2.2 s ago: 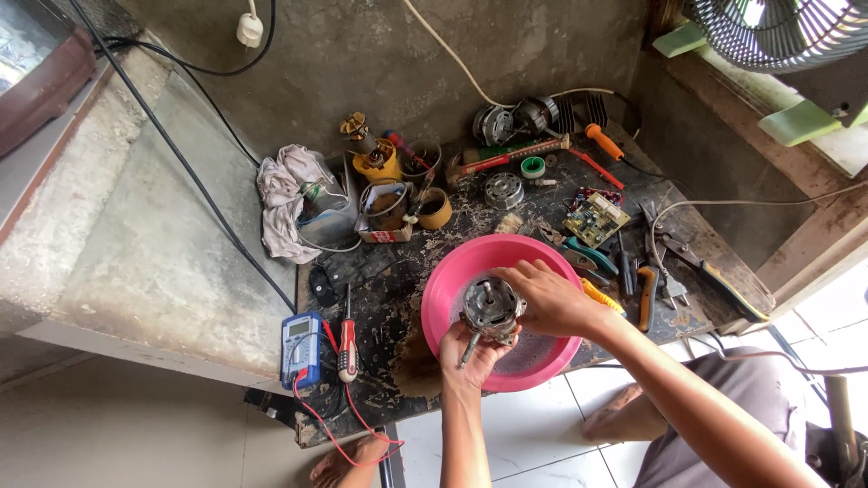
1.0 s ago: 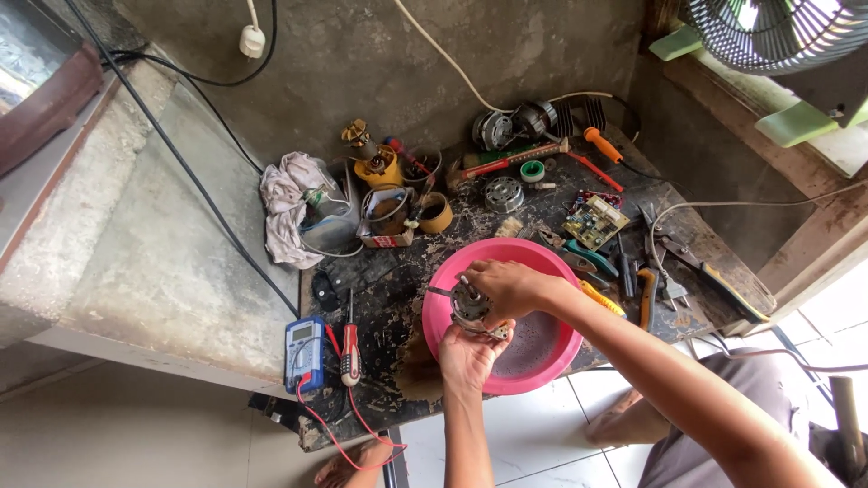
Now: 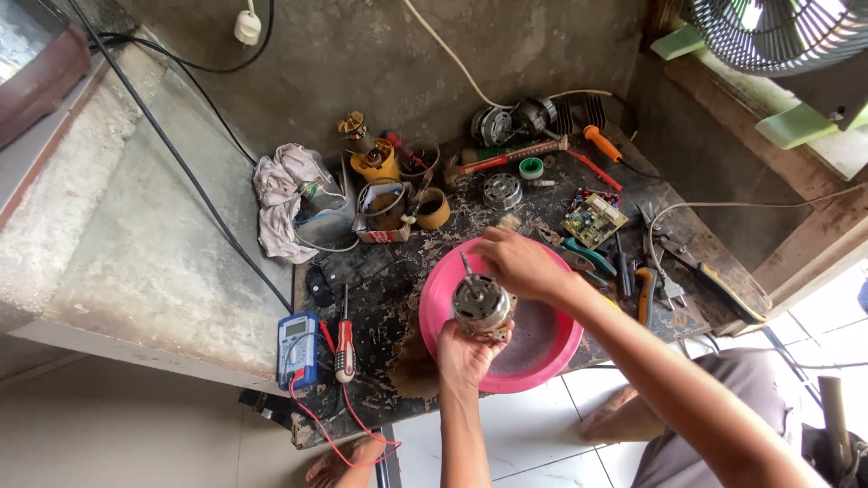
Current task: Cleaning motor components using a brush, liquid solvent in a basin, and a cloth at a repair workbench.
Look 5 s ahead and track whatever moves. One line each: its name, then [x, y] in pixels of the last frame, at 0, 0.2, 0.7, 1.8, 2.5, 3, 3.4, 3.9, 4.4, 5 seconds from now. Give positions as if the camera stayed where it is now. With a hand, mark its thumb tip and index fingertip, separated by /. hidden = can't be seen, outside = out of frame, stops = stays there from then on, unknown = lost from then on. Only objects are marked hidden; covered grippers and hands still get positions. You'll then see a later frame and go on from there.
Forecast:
right hand: [480, 262]/[480, 262] [482, 262]/[468, 270] [509, 287]/[515, 286] [505, 281]/[491, 270] [509, 292]/[501, 288] [501, 326]/[507, 327] [520, 289]/[511, 279] [502, 286]/[505, 288] [507, 310]/[511, 310] [502, 270]/[503, 272]

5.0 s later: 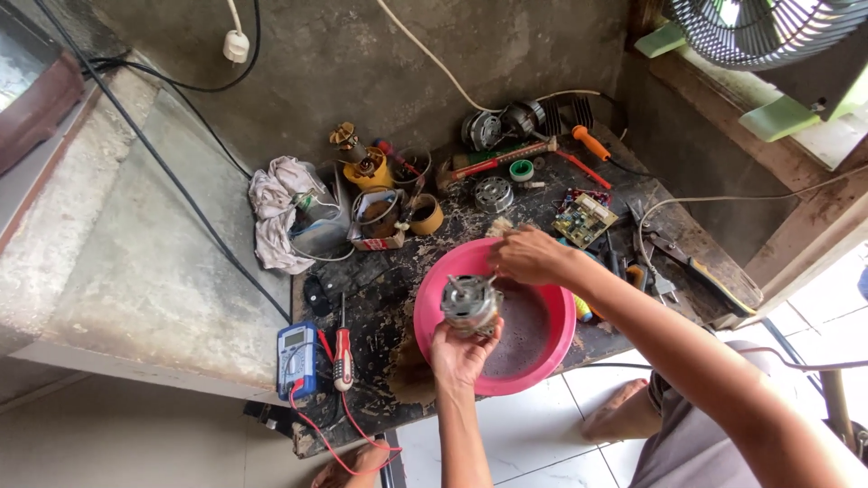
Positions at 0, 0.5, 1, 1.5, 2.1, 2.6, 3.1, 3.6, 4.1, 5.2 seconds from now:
small electric motor with silver casing and copper windings: [469, 306] [465, 304] [465, 304] [465, 300] [469, 302] [472, 303] [477, 312] [499, 315] [482, 312] [466, 310]
left hand: [452, 313]/[467, 310] [448, 315]/[464, 311] [443, 306]/[456, 305] [447, 313]/[458, 315] [450, 316]/[464, 309] [451, 311]/[470, 305] [455, 312]/[471, 311] [469, 314]/[483, 311] [469, 325]/[450, 296] [439, 319]/[431, 302]
right hand: [497, 272]/[497, 274] [511, 298]/[513, 298] [488, 358]/[497, 355] [500, 321]/[498, 325] [500, 292]/[486, 279] [488, 286]/[489, 280] [470, 288]/[474, 286] [508, 299]/[505, 298] [527, 302]/[520, 298] [515, 285]/[513, 283]

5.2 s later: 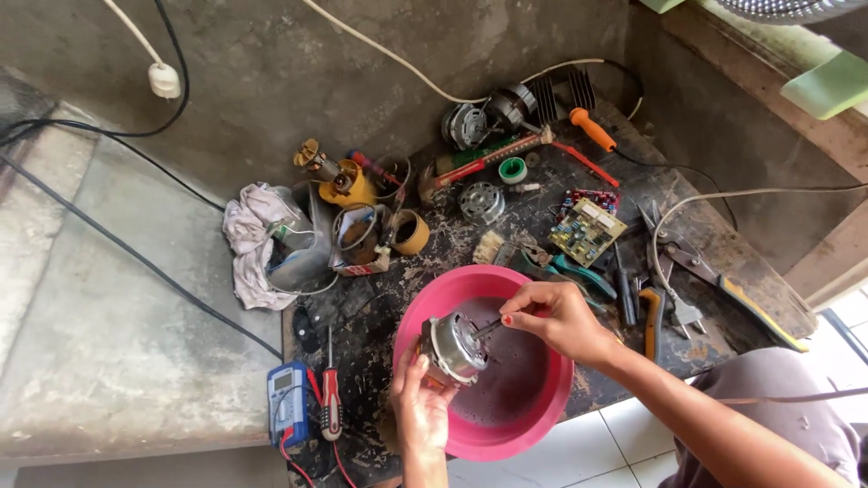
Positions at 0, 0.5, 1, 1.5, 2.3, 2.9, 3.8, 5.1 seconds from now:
small electric motor with silver casing and copper windings: [452, 350] [453, 356] [460, 362] [473, 364] [473, 365] [464, 364] [468, 365] [457, 358]
green-handled paintbrush: [523, 263] [523, 263] [523, 263] [523, 263] [523, 263] [523, 263] [577, 223] [503, 357]
left hand: [422, 363]/[417, 337] [433, 372]/[414, 345] [457, 371]/[423, 346] [461, 370]/[429, 348] [452, 376]/[420, 353] [436, 379]/[408, 358] [440, 375]/[431, 359] [451, 366]/[422, 360]
right hand: [504, 319]/[502, 317] [512, 322]/[516, 318] [491, 412]/[463, 333] [500, 399]/[479, 318] [497, 408]/[481, 326] [552, 258]/[546, 258] [632, 209]/[633, 207] [531, 383]/[525, 371]

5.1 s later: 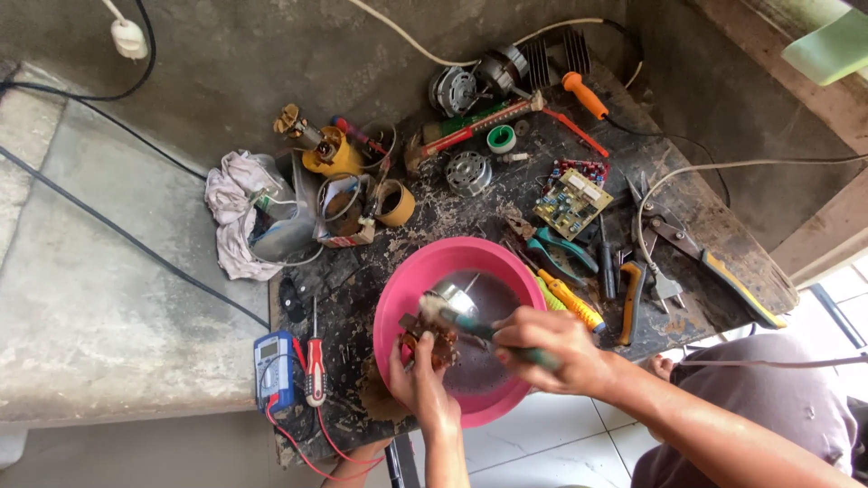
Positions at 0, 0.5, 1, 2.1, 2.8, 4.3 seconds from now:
green-handled paintbrush: [479, 329] [491, 335] [503, 339] [498, 309] [490, 301] [504, 323]
left hand: [429, 337]/[402, 331] [430, 341]/[403, 336] [430, 343]/[404, 336] [424, 359]/[401, 334] [443, 367]/[400, 329] [383, 354]/[407, 341]
right hand: [503, 355]/[498, 344] [511, 350]/[513, 344] [516, 333]/[523, 340] [534, 290]/[538, 299] [528, 289]/[535, 294] [534, 309]/[533, 308]

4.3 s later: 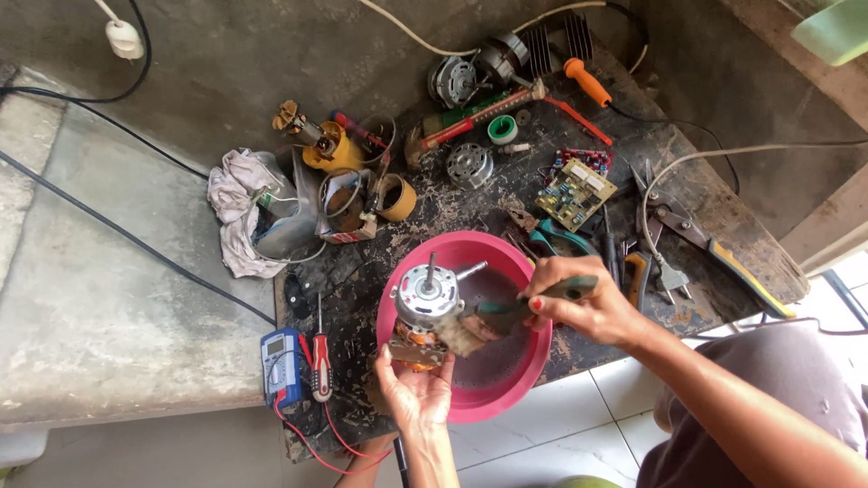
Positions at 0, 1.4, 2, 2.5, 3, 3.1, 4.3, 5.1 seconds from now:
small electric motor with silver casing and copper windings: [423, 319] [426, 320] [439, 320] [444, 320] [466, 342] [471, 347] [481, 346] [452, 340]
green-handled paintbrush: [505, 317] [519, 280] [552, 262] [547, 254] [515, 273] [511, 280] [517, 282] [530, 265]
left hand: [385, 349]/[410, 336] [392, 350]/[441, 339] [401, 353]/[434, 328] [413, 355]/[426, 331] [445, 377]/[431, 320] [450, 382]/[436, 322] [460, 383]/[442, 322] [448, 371]/[410, 328]
right hand: [533, 304]/[532, 303] [555, 242]/[558, 249] [592, 223]/[599, 225] [593, 226]/[595, 228] [570, 252]/[563, 242] [560, 261]/[554, 252] [560, 260]/[553, 259] [575, 236]/[572, 240]

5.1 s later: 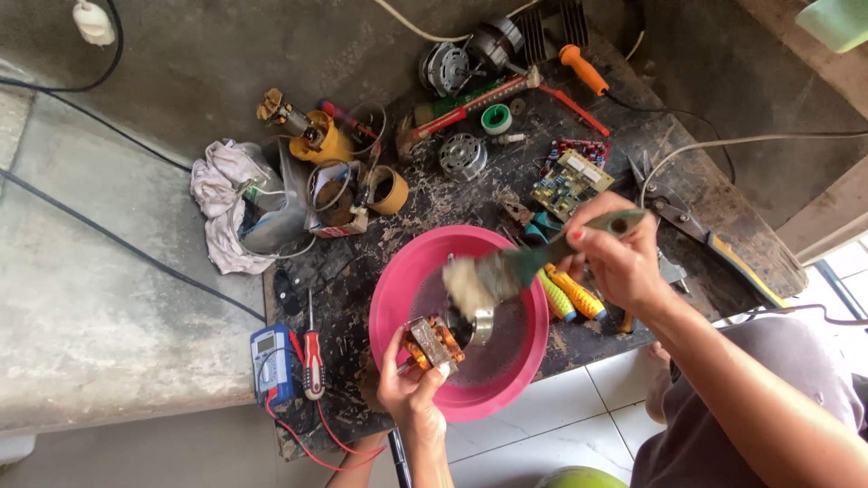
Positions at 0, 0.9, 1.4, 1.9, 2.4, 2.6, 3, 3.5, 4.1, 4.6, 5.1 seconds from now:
small electric motor with silver casing and copper windings: [446, 338] [429, 326] [431, 327] [433, 320] [439, 324] [444, 326] [451, 337] [452, 339] [460, 344] [454, 347] [423, 334]
green-handled paintbrush: [526, 263] [513, 303] [523, 290] [526, 262] [529, 258] [542, 235] [538, 243] [530, 243] [518, 249] [525, 237] [534, 242]
left hand: [442, 370]/[403, 326] [414, 359]/[397, 336] [403, 356]/[411, 346] [400, 357]/[410, 335] [405, 361]/[417, 345] [408, 363]/[420, 346] [422, 375]/[412, 333] [443, 378]/[409, 331] [449, 390]/[418, 335] [440, 391]/[415, 341] [388, 382]/[405, 355]
right hand: [573, 232]/[569, 236] [538, 273]/[535, 273] [563, 256]/[559, 257] [547, 244]/[550, 249] [561, 234]/[560, 236] [580, 212]/[583, 213] [577, 212]/[583, 215] [571, 214]/[571, 218] [559, 232]/[553, 229] [556, 226]/[556, 221] [575, 217]/[572, 216]

